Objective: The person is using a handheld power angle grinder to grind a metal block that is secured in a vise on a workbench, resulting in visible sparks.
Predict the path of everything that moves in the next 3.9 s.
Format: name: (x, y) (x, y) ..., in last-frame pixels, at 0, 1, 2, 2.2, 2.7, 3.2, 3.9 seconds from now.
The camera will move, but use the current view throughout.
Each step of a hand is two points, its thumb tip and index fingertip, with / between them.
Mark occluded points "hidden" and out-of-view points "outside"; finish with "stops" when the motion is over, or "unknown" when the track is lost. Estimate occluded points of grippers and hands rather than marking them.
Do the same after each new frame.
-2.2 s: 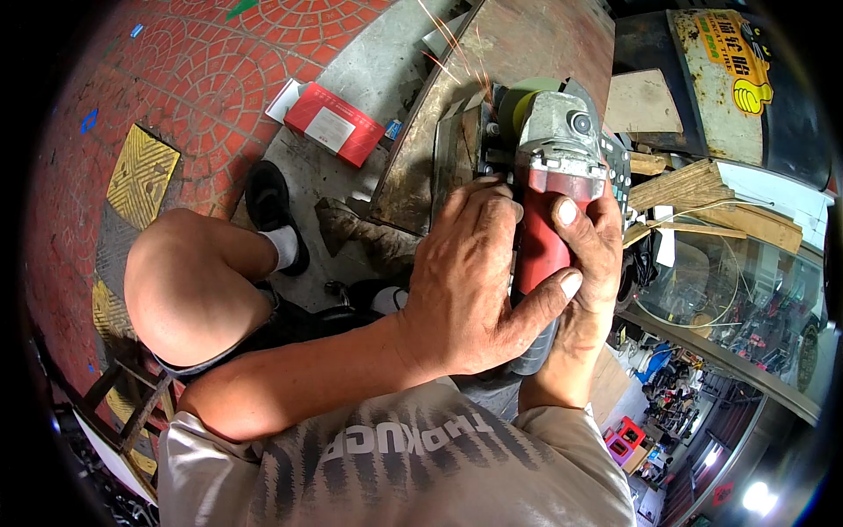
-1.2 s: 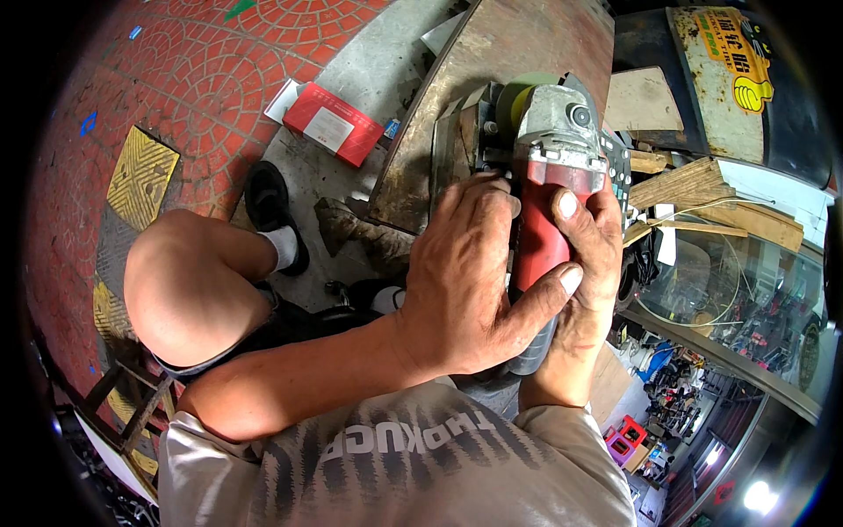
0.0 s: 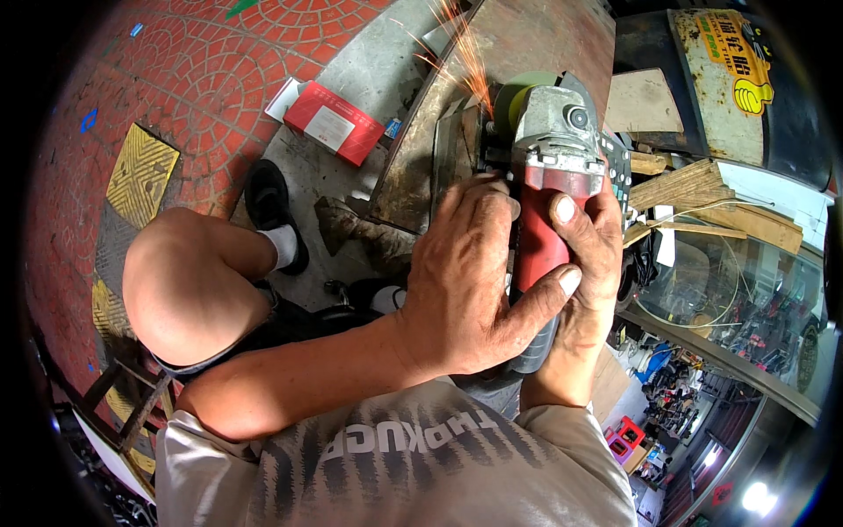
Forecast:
left hand: (567, 280)/(524, 203) (547, 279)/(528, 195) (558, 273)/(526, 172) (558, 274)/(526, 172) (561, 275)/(523, 171) (554, 281)/(529, 173) (558, 284)/(522, 174)

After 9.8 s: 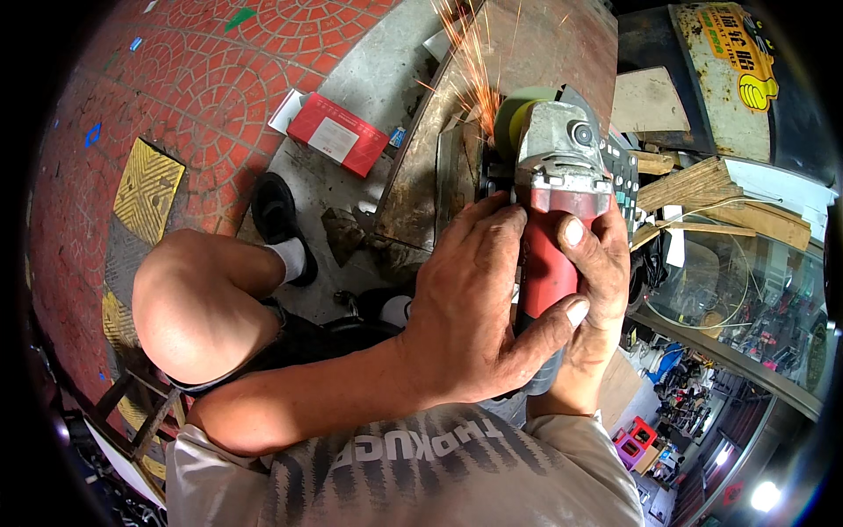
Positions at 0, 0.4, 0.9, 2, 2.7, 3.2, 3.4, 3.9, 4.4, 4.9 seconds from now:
right hand: (564, 225)/(569, 143) (571, 219)/(571, 144) (567, 223)/(572, 147) (571, 224)/(574, 149) (563, 219)/(568, 145) (572, 208)/(573, 142) (568, 206)/(571, 140) (565, 210)/(570, 134) (574, 218)/(577, 140) (570, 222)/(575, 140)

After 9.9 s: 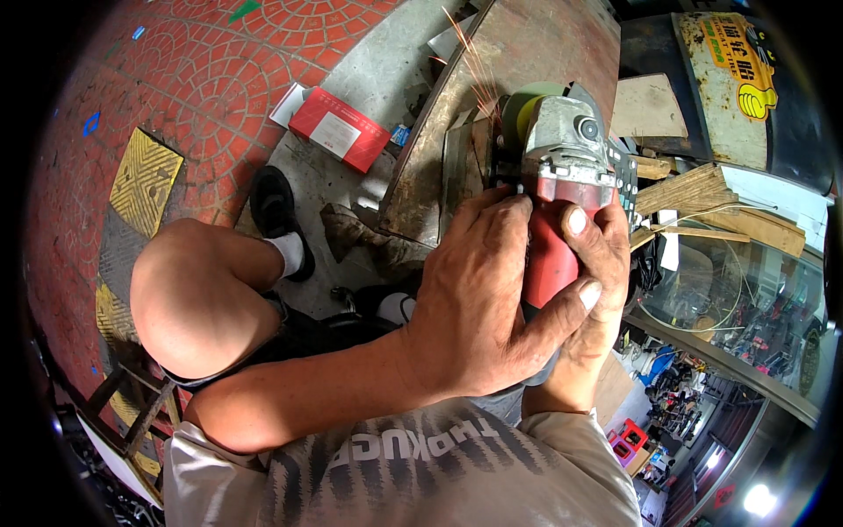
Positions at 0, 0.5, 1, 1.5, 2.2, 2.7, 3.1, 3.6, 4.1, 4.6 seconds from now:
right hand: (571, 209)/(576, 139) (583, 219)/(586, 148) (576, 223)/(580, 149) (573, 224)/(577, 149) (579, 225)/(583, 150) (571, 223)/(578, 150) stops

